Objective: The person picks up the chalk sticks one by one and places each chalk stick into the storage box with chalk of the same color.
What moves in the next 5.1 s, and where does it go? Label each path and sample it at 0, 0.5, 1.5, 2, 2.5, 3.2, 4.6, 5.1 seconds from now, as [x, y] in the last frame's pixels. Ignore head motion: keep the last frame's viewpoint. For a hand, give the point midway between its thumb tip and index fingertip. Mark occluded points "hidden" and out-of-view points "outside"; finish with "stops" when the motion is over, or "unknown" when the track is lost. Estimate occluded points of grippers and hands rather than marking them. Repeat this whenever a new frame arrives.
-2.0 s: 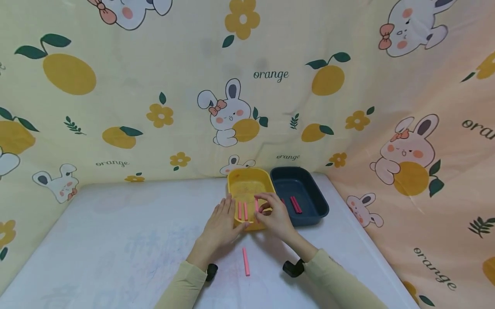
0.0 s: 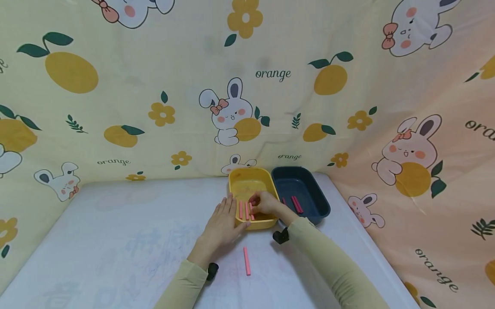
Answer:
right hand: [254, 206] [254, 203] [263, 205] [266, 228] [257, 251] [249, 261] [248, 260] [252, 258]

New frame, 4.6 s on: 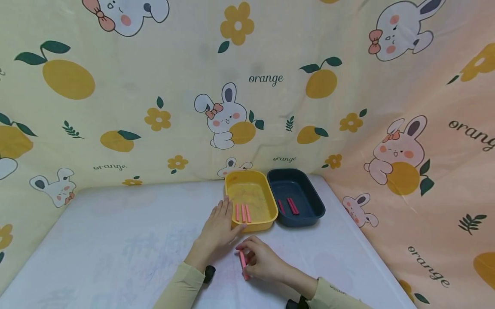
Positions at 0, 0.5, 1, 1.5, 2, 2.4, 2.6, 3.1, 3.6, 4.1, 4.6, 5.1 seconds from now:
pink chalk stick: [244, 265] [246, 264] [252, 254] [254, 237] [254, 222] [255, 211] [255, 208] [253, 212] stops
right hand: [244, 261] [248, 259] [253, 247] [255, 227] [256, 212] [258, 201] [256, 199] [254, 205] [255, 205] [253, 205] stops

